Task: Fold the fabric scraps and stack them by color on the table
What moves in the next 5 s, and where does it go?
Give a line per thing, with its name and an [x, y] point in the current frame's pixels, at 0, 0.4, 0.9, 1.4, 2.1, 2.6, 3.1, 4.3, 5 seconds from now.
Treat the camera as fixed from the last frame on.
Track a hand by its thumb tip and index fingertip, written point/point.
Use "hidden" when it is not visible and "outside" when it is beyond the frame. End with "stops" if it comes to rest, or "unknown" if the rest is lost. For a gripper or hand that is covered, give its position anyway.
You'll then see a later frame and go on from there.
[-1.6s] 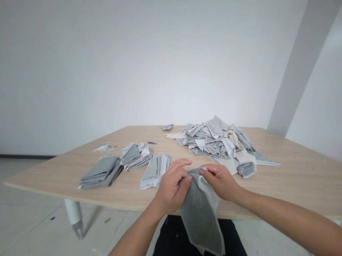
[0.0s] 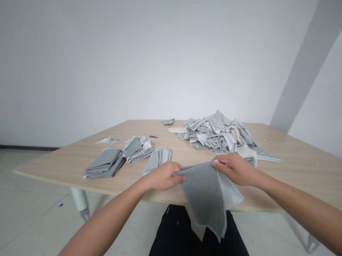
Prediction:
dark gray fabric scrap with white backing: [208, 196] [194, 148] [195, 180] [193, 168] [194, 185] [194, 186] [187, 183] [190, 187] [192, 188]
left hand: [186, 175]/[179, 180] [180, 147]/[177, 149] [182, 154]/[174, 159] [178, 184]/[177, 185] [181, 205]/[179, 205] [192, 204]/[198, 187] [174, 160]/[173, 165] [208, 223]/[210, 192] [181, 171]/[177, 171]
right hand: [212, 163]/[220, 171] [210, 140]/[207, 142] [205, 148]/[208, 154] [211, 186]/[205, 187] [209, 196]/[206, 189] [208, 194]/[206, 185] [200, 194]/[202, 180] [198, 178]/[197, 167] [205, 175]/[212, 178]

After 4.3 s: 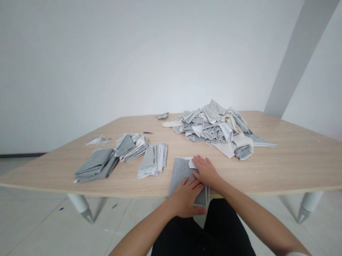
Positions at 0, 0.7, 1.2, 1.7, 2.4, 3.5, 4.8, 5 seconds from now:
dark gray fabric scrap with white backing: [187, 181] [189, 182] [189, 180] [188, 163] [187, 164] [188, 170] [191, 164] [189, 163]
left hand: [207, 215]/[207, 184] [177, 166]/[173, 166] unknown
right hand: [194, 171]/[193, 160] [202, 167]/[209, 169] [198, 162]/[207, 159] [190, 150]/[194, 147] [190, 149]/[189, 146] [194, 168]/[195, 168] [194, 157]/[193, 157] [194, 158]/[193, 157]

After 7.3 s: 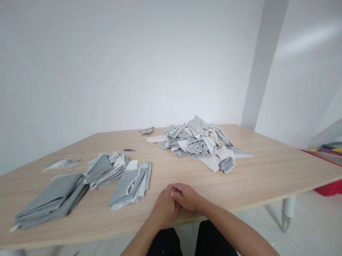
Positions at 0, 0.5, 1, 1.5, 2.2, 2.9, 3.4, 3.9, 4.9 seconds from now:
long light gray fabric scrap: hidden hidden hidden [209, 144] [206, 139] [177, 157] [172, 179] [169, 186] [172, 176]
right hand: [172, 195]/[169, 189] [156, 226]/[159, 194] unknown

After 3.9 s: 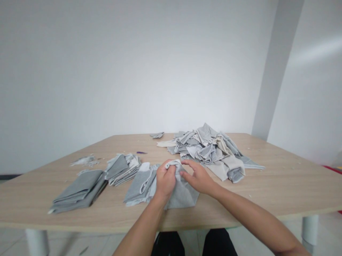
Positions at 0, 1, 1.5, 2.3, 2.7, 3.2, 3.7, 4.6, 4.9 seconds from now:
long light gray fabric scrap: [181, 187] [185, 178] [184, 175] [185, 176] [186, 175] [186, 177] [187, 176] [199, 183] [191, 187]
left hand: [175, 167]/[178, 168] [163, 160]/[168, 159] [165, 157]/[167, 158] [156, 152]/[160, 161] [164, 154]/[165, 158] [155, 151]/[160, 159] [161, 150]/[163, 156] [152, 123]/[154, 133] [161, 118]/[160, 128]
right hand: [182, 175]/[181, 163] [202, 152]/[199, 154] [203, 149]/[201, 150] [209, 152]/[206, 151] [211, 148]/[212, 153] [209, 152]/[212, 154] [210, 146]/[211, 153] [233, 114]/[233, 127] [214, 115]/[217, 125]

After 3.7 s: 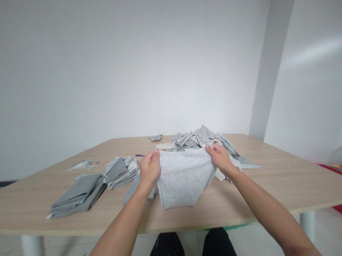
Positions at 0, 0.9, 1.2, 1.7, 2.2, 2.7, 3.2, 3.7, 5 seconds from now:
long light gray fabric scrap: [184, 177] [193, 183] [188, 188] [186, 157] [190, 191] [187, 166] [184, 166] [186, 199] [185, 205]
left hand: [158, 152]/[161, 159] [149, 127]/[151, 136] [158, 122]/[157, 131] [156, 141]/[159, 146] [170, 170]/[164, 176] [171, 148]/[170, 152] [163, 167]/[164, 174] [157, 228]/[156, 234] [174, 190]/[170, 192]
right hand: [206, 147]/[207, 154] [224, 117]/[225, 129] [208, 118]/[212, 127] [213, 137]/[216, 146] [209, 166]/[214, 173] [202, 142]/[202, 147] [209, 164]/[211, 172] [217, 228]/[208, 223] [198, 188]/[202, 189]

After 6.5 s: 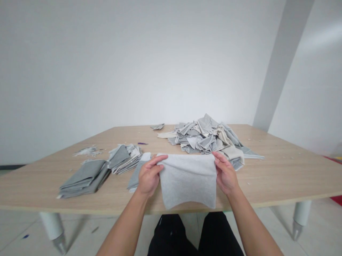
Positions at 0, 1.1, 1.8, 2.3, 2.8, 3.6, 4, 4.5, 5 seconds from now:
long light gray fabric scrap: [189, 180] [192, 193] [197, 186] [187, 184] [184, 189] [183, 193] [189, 202] [190, 201] [190, 193]
left hand: [164, 165]/[166, 158] [172, 173]/[167, 167] [184, 183]/[182, 179] [173, 186]/[179, 180] [151, 179]/[164, 175] unknown
right hand: [215, 161]/[214, 155] [207, 164]/[207, 156] [203, 159]/[203, 150] [207, 157]/[208, 149] [212, 164]/[212, 156] [186, 181]/[187, 173] [191, 174]/[190, 172] [185, 181]/[185, 176] [202, 166]/[202, 163]

